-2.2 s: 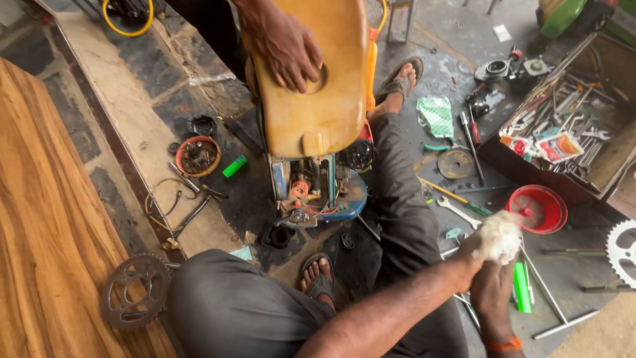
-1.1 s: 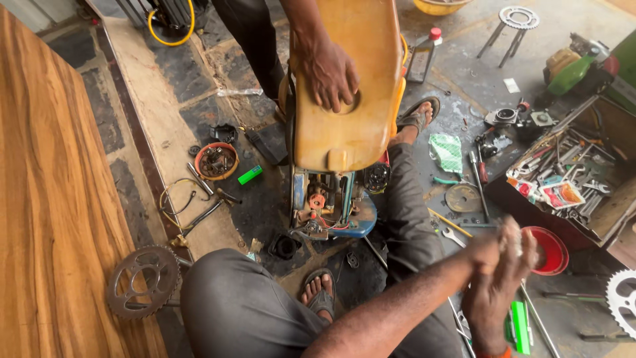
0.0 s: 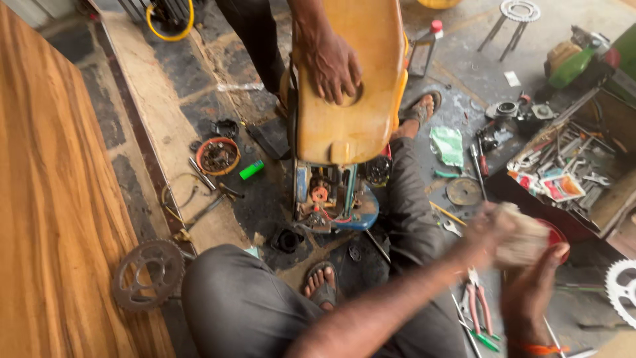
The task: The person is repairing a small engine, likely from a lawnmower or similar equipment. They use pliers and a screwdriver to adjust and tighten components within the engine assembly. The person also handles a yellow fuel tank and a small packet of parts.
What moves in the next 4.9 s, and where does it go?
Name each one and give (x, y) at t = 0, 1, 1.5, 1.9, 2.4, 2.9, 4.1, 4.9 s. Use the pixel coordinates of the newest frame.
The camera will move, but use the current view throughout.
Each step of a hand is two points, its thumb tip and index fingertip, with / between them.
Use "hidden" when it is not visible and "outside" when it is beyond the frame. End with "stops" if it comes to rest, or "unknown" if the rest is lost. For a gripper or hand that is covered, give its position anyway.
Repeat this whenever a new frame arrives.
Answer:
white cleaning rag: (521, 237) (519, 268) (521, 292) stops
teal T-handle screwdriver: (465, 258) (465, 258) (465, 258) (465, 258) (449, 228) (430, 191) (420, 191) (416, 185)
left hand: (506, 213)/(487, 206) (468, 175)/(468, 182) unknown
right hand: (561, 245)/(516, 223) (519, 256)/(533, 255) (540, 301)/(540, 306) (489, 260)/(494, 247) (487, 217)/(495, 212) (416, 194)/(418, 182) (392, 186)/(389, 164) (393, 200)/(375, 172)

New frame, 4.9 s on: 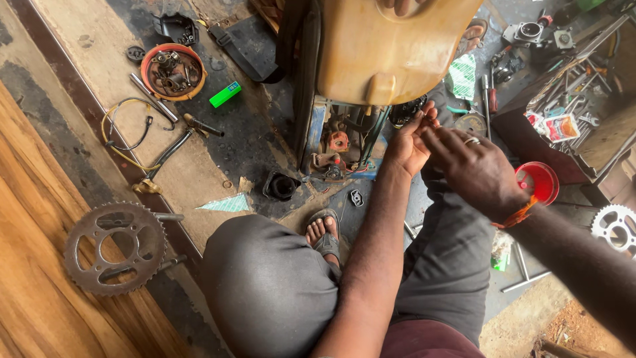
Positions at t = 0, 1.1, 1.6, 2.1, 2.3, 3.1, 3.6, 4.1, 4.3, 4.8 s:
teal T-handle screwdriver: (433, 132) (442, 152) (442, 152) (432, 151) (436, 147) stops
right hand: (443, 161)/(430, 123) (458, 141)/(460, 131) (452, 146)/(447, 141) (443, 158)/(466, 131) (449, 140)/(451, 135) (444, 148)/(443, 138) (445, 148)/(456, 136) (445, 145)/(439, 144) (441, 147)/(459, 135) (444, 146)/(438, 142)

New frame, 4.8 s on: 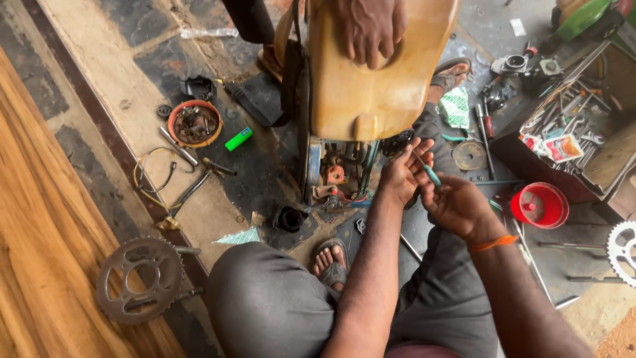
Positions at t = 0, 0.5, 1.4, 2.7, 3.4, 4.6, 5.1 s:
teal T-handle screwdriver: (429, 172) (422, 176) (433, 173) (410, 172) (419, 169) (416, 175) (421, 164)
left hand: (406, 146)/(417, 140) (409, 149)/(418, 144) (401, 151)/(411, 145) (395, 149)/(407, 150) (393, 151)/(405, 151) (404, 143)/(407, 148) (399, 147)/(406, 148)
right hand: (436, 174)/(432, 170) (434, 174)/(430, 170) (430, 185)/(440, 161) (424, 168)/(415, 167) (413, 181)/(423, 158) (406, 197)/(397, 167) (421, 185)/(440, 151)

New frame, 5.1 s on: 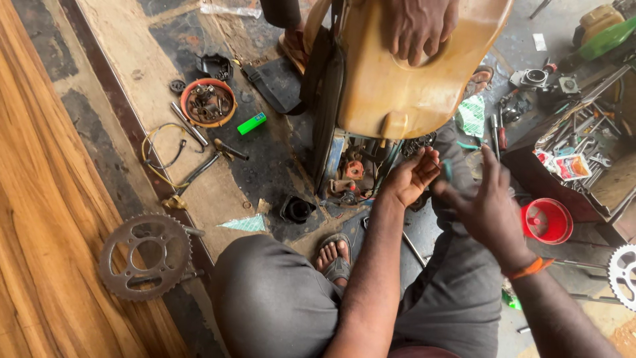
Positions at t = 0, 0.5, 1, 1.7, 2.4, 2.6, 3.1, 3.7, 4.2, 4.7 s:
teal T-handle screwdriver: (444, 169) (427, 176) (433, 182) (431, 178) (433, 173) (427, 165) (442, 179) (427, 173) (442, 174) (433, 186)
left hand: (422, 151)/(429, 152) (415, 151)/(428, 152) (418, 148)/(416, 158) (416, 149)/(414, 158) (418, 148)/(420, 158) (414, 148)/(426, 154) (421, 149)/(427, 158) (413, 150)/(414, 156) (415, 152)/(428, 154) (414, 152)/(425, 152)
right hand: (446, 190)/(468, 157) (444, 174)/(442, 167) (448, 207)/(461, 168) (444, 208)/(479, 162) (435, 206)/(446, 167) (441, 197)/(435, 164) (443, 205)/(441, 167) (437, 218)/(416, 185) (440, 192)/(461, 153) (436, 202)/(431, 169)

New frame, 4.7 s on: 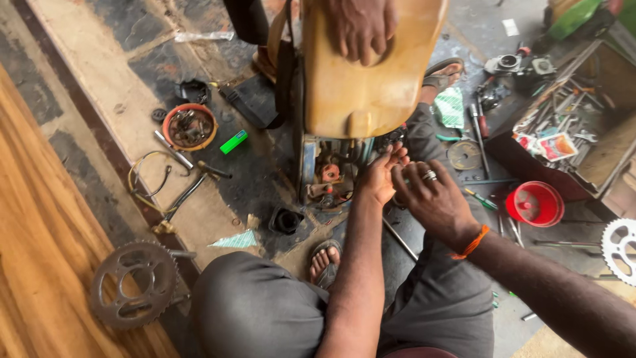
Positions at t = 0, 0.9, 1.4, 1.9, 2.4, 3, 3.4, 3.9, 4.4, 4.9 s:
teal T-handle screwdriver: (405, 179) (412, 164) (418, 161) (416, 158) (422, 172) (431, 172) (431, 169) (425, 169) stops
left hand: (387, 148)/(397, 148) (387, 148)/(399, 146) (402, 149)/(414, 144) (400, 147)/(412, 142) (402, 145)/(411, 147) (408, 146)/(418, 148) (409, 145)/(419, 146) stops
right hand: (407, 195)/(396, 164) (399, 154)/(403, 163) (424, 175)/(427, 161) (426, 179)/(425, 161) (414, 182)/(429, 142) (427, 177)/(446, 140) (427, 172)/(450, 142) (429, 161)/(435, 153) (430, 166)/(438, 154) (424, 175)/(447, 149)

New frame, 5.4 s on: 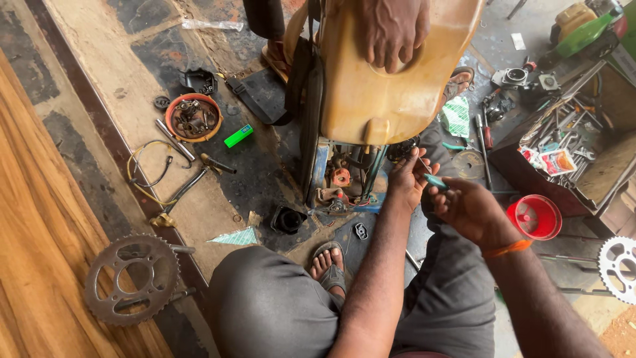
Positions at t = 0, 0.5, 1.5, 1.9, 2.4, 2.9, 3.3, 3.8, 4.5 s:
teal T-handle screwdriver: (432, 179) (435, 185) (431, 182) (427, 172) (424, 171) (431, 173) (421, 173) (415, 165) (414, 173)
left hand: (412, 149)/(420, 153) (414, 151)/(422, 154) (414, 151)/(421, 155) (415, 151)/(422, 155) (410, 152)/(421, 152) (408, 154)/(422, 153) (402, 152)/(414, 150) (400, 153)/(411, 152) (393, 152)/(408, 154)
right hand: (437, 184)/(442, 172) (438, 185)/(451, 166) (442, 174)/(444, 164) (430, 191)/(436, 173) (430, 195)/(427, 161) (417, 168)/(419, 181) (425, 190)/(429, 176) (426, 184)/(428, 173) (401, 174)/(404, 180)

